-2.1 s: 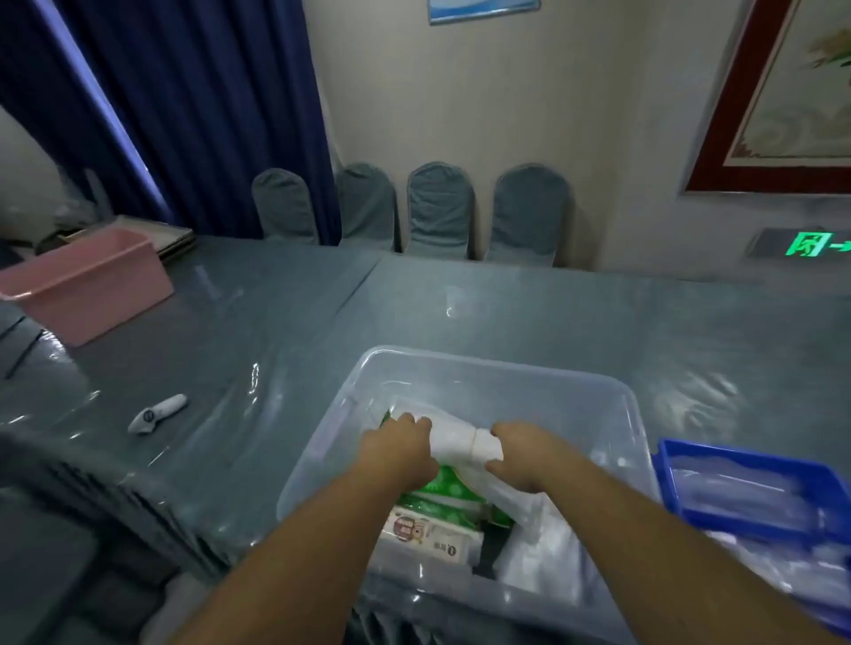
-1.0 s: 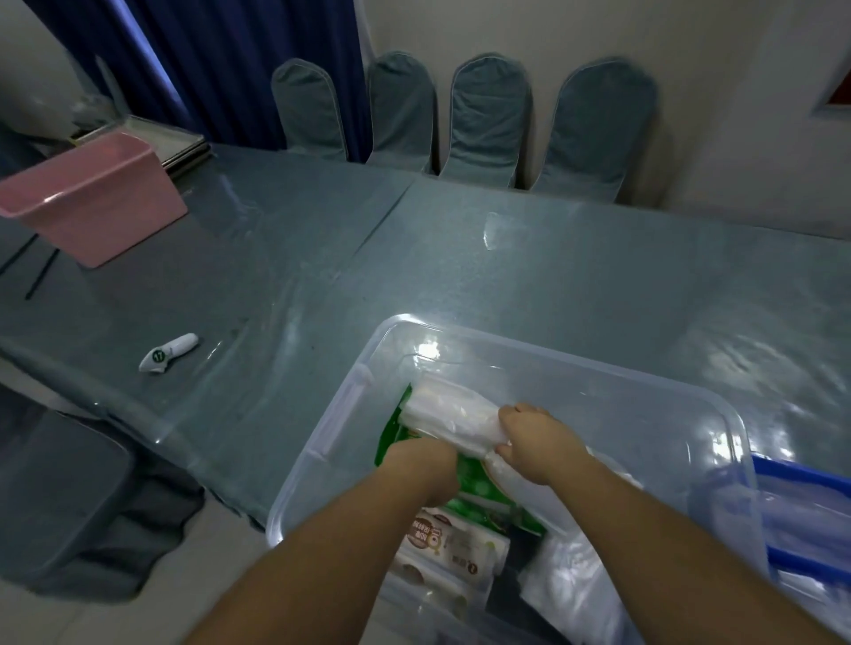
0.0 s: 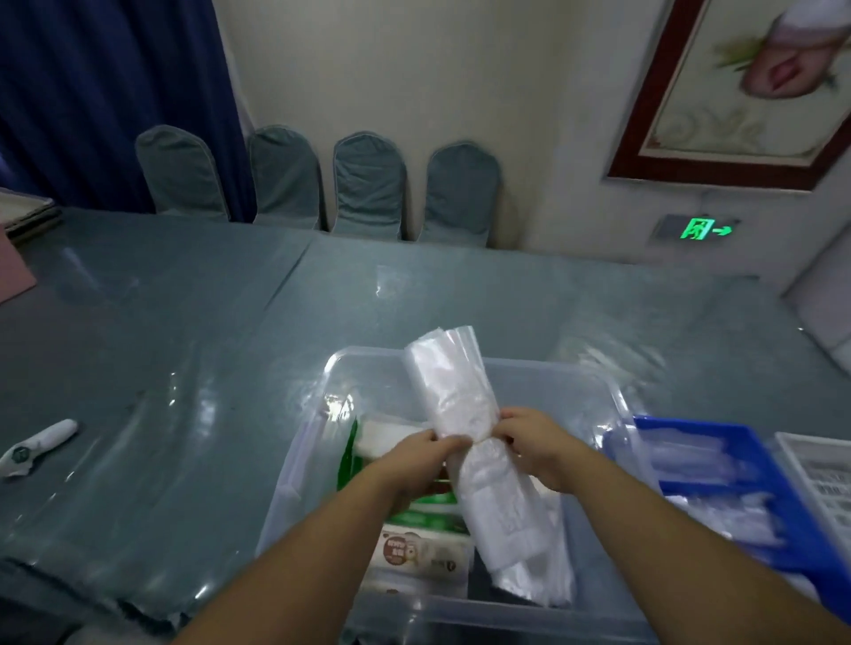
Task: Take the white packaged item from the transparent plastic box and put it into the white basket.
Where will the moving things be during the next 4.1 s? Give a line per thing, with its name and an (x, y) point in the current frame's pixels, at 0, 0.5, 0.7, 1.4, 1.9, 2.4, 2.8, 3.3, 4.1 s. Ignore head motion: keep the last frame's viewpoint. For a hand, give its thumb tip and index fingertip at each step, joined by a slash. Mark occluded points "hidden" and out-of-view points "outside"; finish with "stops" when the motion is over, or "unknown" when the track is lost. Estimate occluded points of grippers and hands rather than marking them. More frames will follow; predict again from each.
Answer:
long white bundle of plastic bags: (479, 446) (586, 427) (684, 459) outside outside outside (840, 561) (841, 515) (841, 515)
left hand: (468, 440)/(468, 445) (605, 426)/(602, 422) (735, 460)/(727, 462) outside outside outside outside outside/(840, 509) (704, 476)/(673, 447)
right hand: (493, 442)/(473, 438) (619, 412)/(612, 420) (753, 457)/(738, 459) outside outside outside outside outside (759, 465)/(733, 434)

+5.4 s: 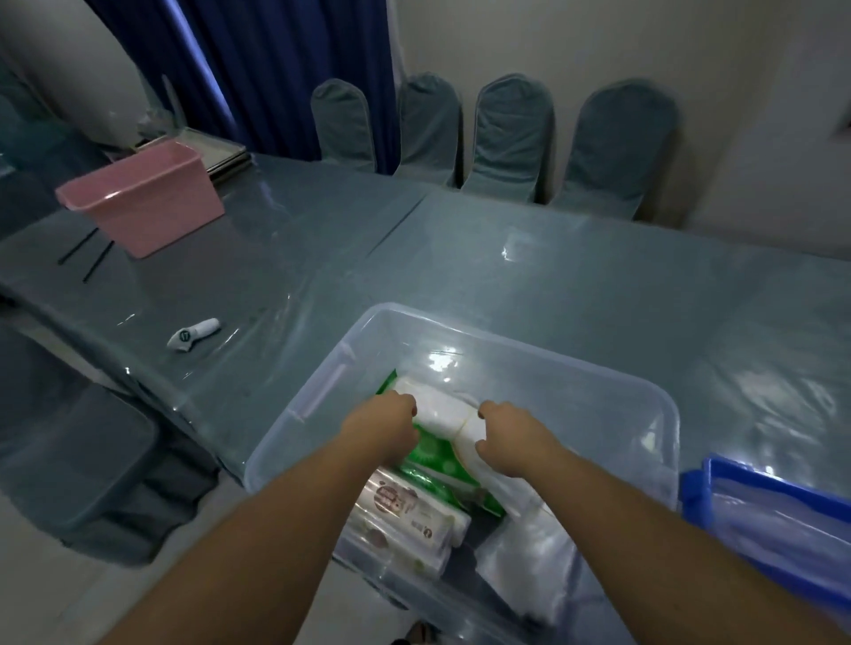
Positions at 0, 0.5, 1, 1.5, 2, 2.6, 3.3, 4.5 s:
long white bundle of plastic bags: (465, 426) (486, 428) (486, 435) (488, 419) (567, 438) outside outside outside
left hand: (410, 426)/(409, 411) (405, 417)/(414, 409) (402, 419)/(403, 424) (437, 428)/(439, 429) (542, 417)/(555, 412) outside outside outside
right hand: (483, 439)/(485, 415) (463, 438)/(457, 414) (468, 418)/(462, 403) (489, 412)/(484, 404) (587, 438)/(583, 422) outside outside outside

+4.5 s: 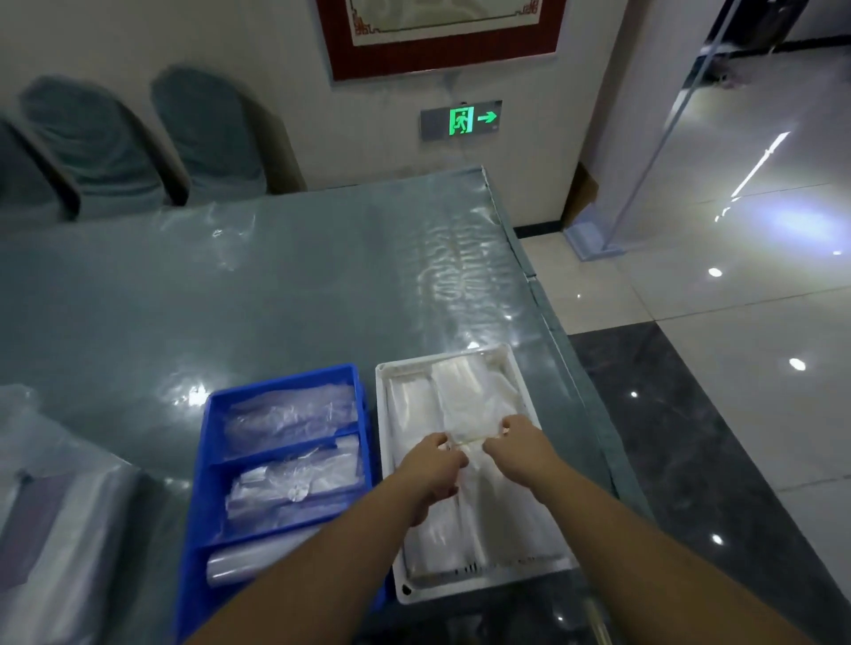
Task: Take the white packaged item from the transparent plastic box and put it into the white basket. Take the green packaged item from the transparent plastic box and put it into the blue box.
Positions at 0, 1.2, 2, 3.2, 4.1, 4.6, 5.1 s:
long white bundle of plastic bags: (480, 450) (436, 404) stops
left hand: (467, 461)/(460, 439) (352, 503)/(348, 476) outside outside outside outside outside
right hand: (492, 444)/(497, 434) (399, 464)/(399, 431) outside outside outside outside outside

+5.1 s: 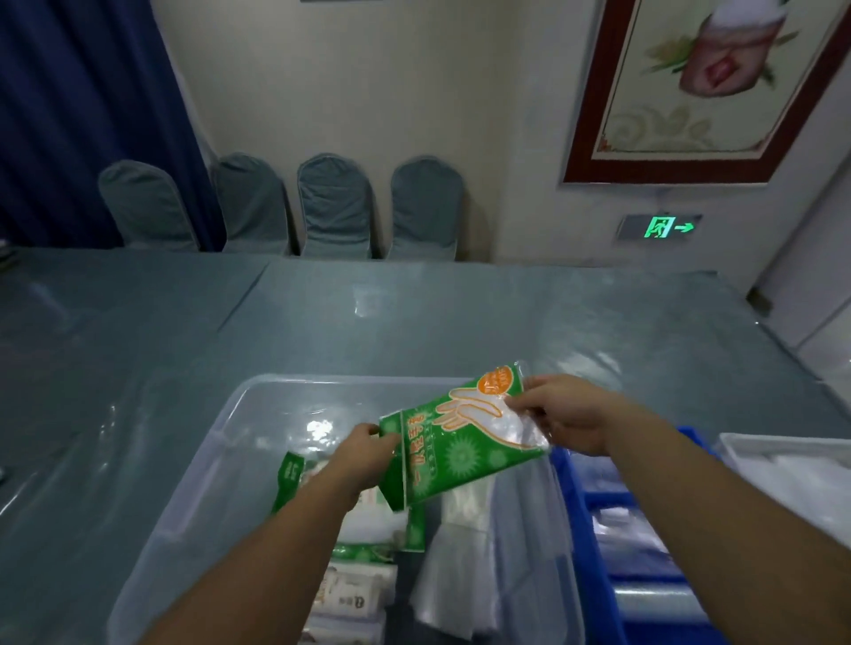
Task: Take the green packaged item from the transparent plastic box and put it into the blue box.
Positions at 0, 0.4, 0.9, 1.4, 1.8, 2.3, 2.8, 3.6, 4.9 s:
green pack of disposable gloves: (459, 436) (559, 407) (669, 415) (663, 443) (645, 467) (639, 457) stops
green and white pack of disposable gloves: (362, 519) (362, 519) (362, 519) (362, 519) (362, 519) (362, 519) (362, 519) (362, 519) (355, 491)
left hand: (394, 436)/(385, 435) (484, 405)/(477, 397) (597, 397)/(603, 386) (590, 422)/(594, 423) (578, 450)/(586, 452) (587, 442)/(573, 427) (619, 431)/(606, 415) (437, 405)/(437, 390) (329, 510)/(325, 496)
right hand: (504, 411)/(495, 406) (626, 392)/(598, 379) (729, 404)/(716, 392) (723, 436)/(732, 442) (704, 466)/(704, 472) (697, 435)/(688, 422) (692, 426)/(678, 404) (495, 402)/(486, 377) (377, 485)/(389, 484)

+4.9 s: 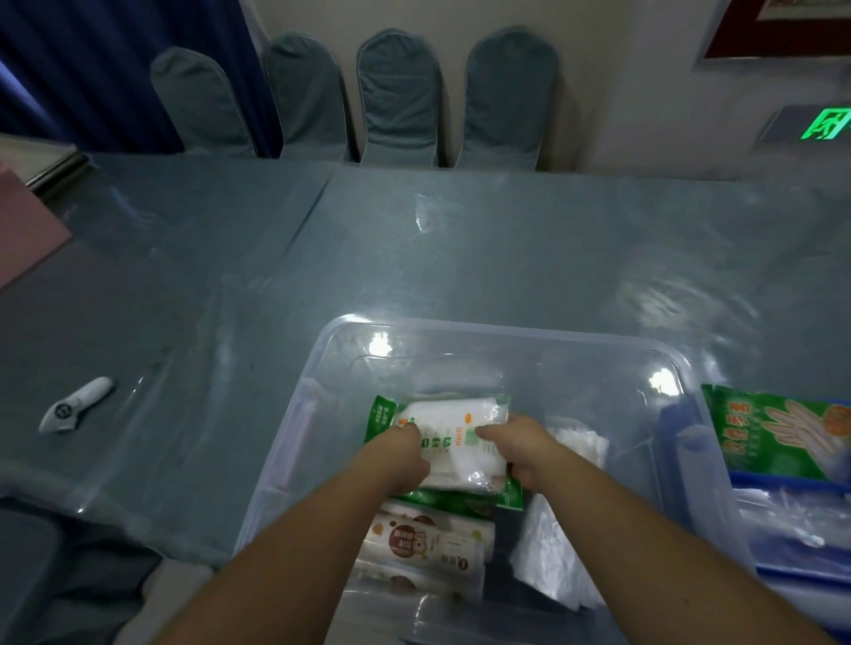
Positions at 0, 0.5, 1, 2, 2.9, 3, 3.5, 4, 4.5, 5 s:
green and white pack of disposable gloves: (448, 443) (473, 437) (553, 418) outside (798, 455) (789, 454) (795, 435) (809, 440) (799, 434) (799, 434)
left hand: (421, 458)/(414, 441) (431, 439)/(421, 434) (464, 389)/(468, 395) (813, 341)/(813, 344) (756, 427)/(752, 426) (753, 433)/(746, 430) (789, 447)/(763, 423) (811, 435)/(784, 405) (735, 368)/(725, 333) (588, 372)/(586, 347)
right hand: (473, 438)/(483, 437) (514, 427)/(510, 415) (629, 402)/(610, 386) outside outside outside outside outside (832, 369)/(806, 325) (644, 358)/(629, 335)

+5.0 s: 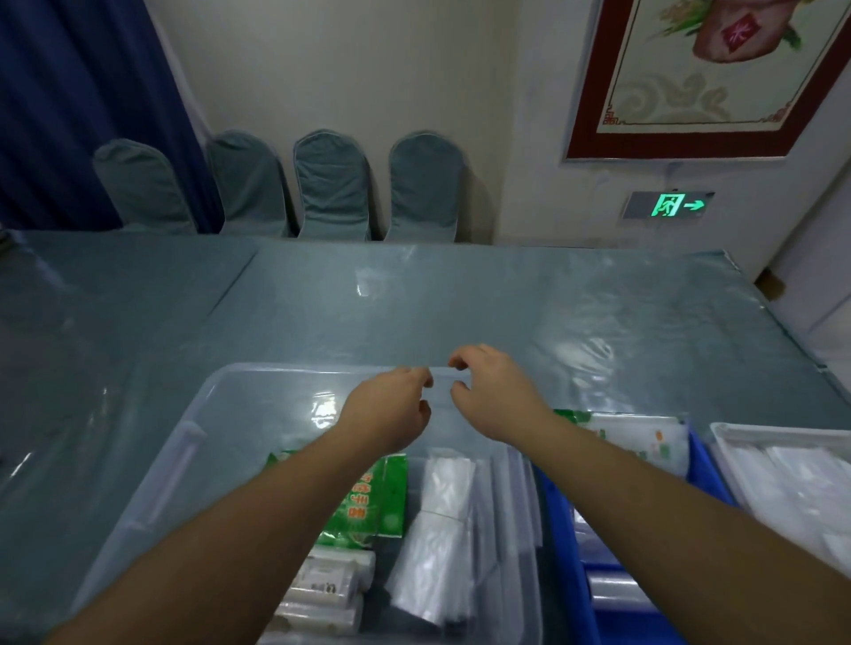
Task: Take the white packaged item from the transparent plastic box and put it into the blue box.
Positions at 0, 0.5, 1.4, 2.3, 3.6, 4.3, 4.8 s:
short white bundle of plastic bags: (439, 539) (439, 539) (410, 528) (379, 450) (687, 495) (682, 537) (683, 540)
left hand: (425, 397)/(428, 378) (395, 483)/(400, 472) (398, 512)/(401, 521) (363, 408)/(370, 409) (600, 482)/(605, 475) (607, 537)/(581, 517) (618, 492)/(600, 462)
right hand: (459, 381)/(454, 365) (430, 489)/(436, 489) (432, 515)/(425, 512) (396, 477)/(395, 459) (754, 498)/(744, 488) (743, 525)/(747, 526) (712, 478)/(698, 456)

